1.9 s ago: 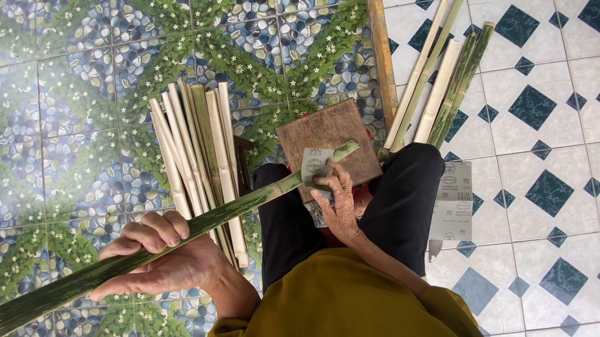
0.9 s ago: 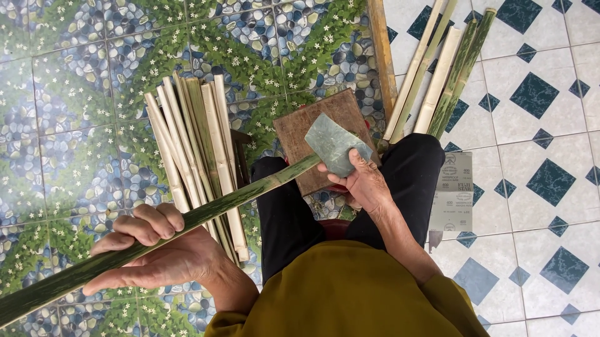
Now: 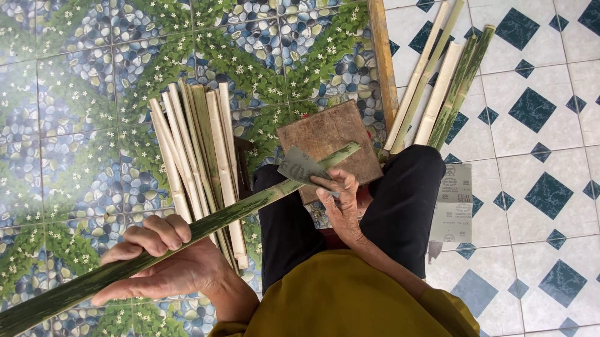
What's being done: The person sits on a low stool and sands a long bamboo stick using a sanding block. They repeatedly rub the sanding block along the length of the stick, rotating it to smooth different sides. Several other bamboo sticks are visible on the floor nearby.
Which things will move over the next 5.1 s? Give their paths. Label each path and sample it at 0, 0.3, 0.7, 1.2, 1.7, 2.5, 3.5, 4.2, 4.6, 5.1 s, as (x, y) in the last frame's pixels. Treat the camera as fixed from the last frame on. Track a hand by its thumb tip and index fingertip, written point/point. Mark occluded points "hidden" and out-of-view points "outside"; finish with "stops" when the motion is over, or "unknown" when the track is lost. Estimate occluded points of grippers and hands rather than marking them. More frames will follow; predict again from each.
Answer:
small grey sandpaper piece: (306, 170) (305, 173) (305, 176) (297, 182) (318, 171) (275, 194) (317, 163) (283, 179) (334, 161) (330, 161)
right hand: (319, 191)/(314, 179) (320, 194)/(314, 179) (311, 194)/(316, 183) (311, 196)/(305, 183) (335, 200)/(317, 172) (308, 210)/(282, 191) (328, 190)/(315, 165) (313, 199)/(282, 180) (341, 191)/(327, 161) (340, 190)/(323, 163)

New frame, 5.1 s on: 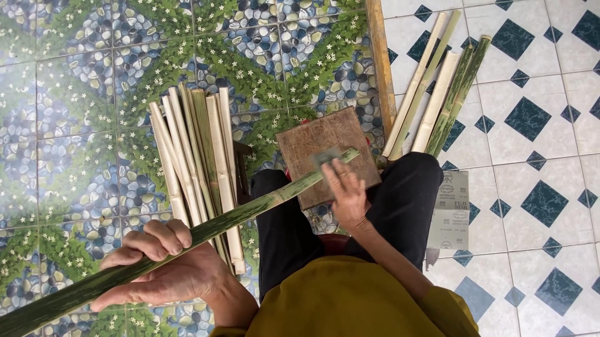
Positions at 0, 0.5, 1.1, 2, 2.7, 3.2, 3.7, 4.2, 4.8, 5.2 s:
long green bamboo strip: (225, 223) (227, 222) (226, 224) (237, 214) stops
small grey sandpaper piece: (330, 166) (300, 178) (313, 173) (288, 173) (293, 170) (293, 171) (300, 168) (309, 162) (287, 173) (345, 153)
left hand: (108, 304)/(141, 259) (112, 309)/(141, 263) (111, 315)/(146, 269) (130, 302)/(163, 255) (129, 305)/(162, 258) (125, 303)/(162, 256) (131, 303)/(162, 255) (134, 305)/(164, 258) (133, 306)/(165, 256) (127, 301)/(159, 252)
right hand: (340, 195)/(323, 167) (321, 205)/(301, 181) (332, 203)/(313, 178) (307, 191)/(288, 175) (311, 186)/(292, 173) (307, 189)/(289, 174) (313, 188)/(300, 173) (323, 186)/(308, 167) (305, 192)/(289, 177) (344, 175)/(339, 154)

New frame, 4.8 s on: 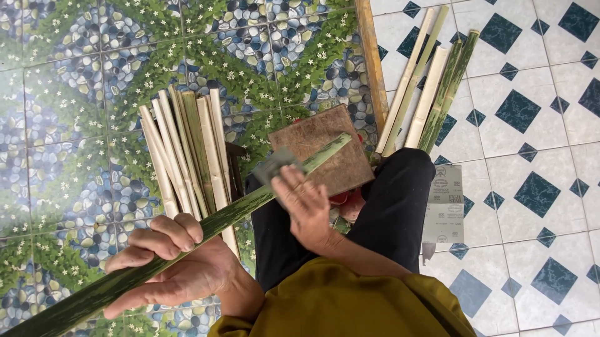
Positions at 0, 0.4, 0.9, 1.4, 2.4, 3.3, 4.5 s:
small grey sandpaper piece: (278, 172) (337, 151) (326, 152) (287, 168) (304, 161) (314, 153) (315, 154)
right hand: (298, 191)/(281, 177) (337, 173)/(331, 152) (331, 176)/(322, 157) (312, 194)/(291, 178) (319, 181)/(302, 163) (329, 179)/(311, 156) (330, 180)/(313, 156)

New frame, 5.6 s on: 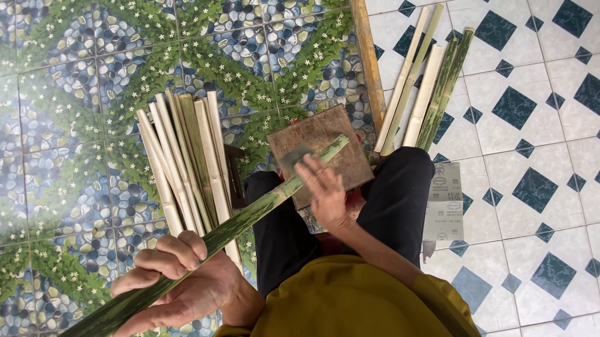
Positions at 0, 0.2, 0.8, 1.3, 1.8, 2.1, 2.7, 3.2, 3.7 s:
small grey sandpaper piece: (300, 162) (317, 154) (319, 155) (327, 158) (309, 163) (303, 167) (289, 176) (304, 165) (322, 157)
right hand: (321, 189)/(299, 165) (332, 175)/(314, 156) (323, 174)/(313, 155) (335, 187)/(321, 156) (322, 192)/(305, 168) (315, 189)/(298, 168) (293, 178)/(295, 173) (331, 184)/(309, 163) (327, 181)/(321, 155)

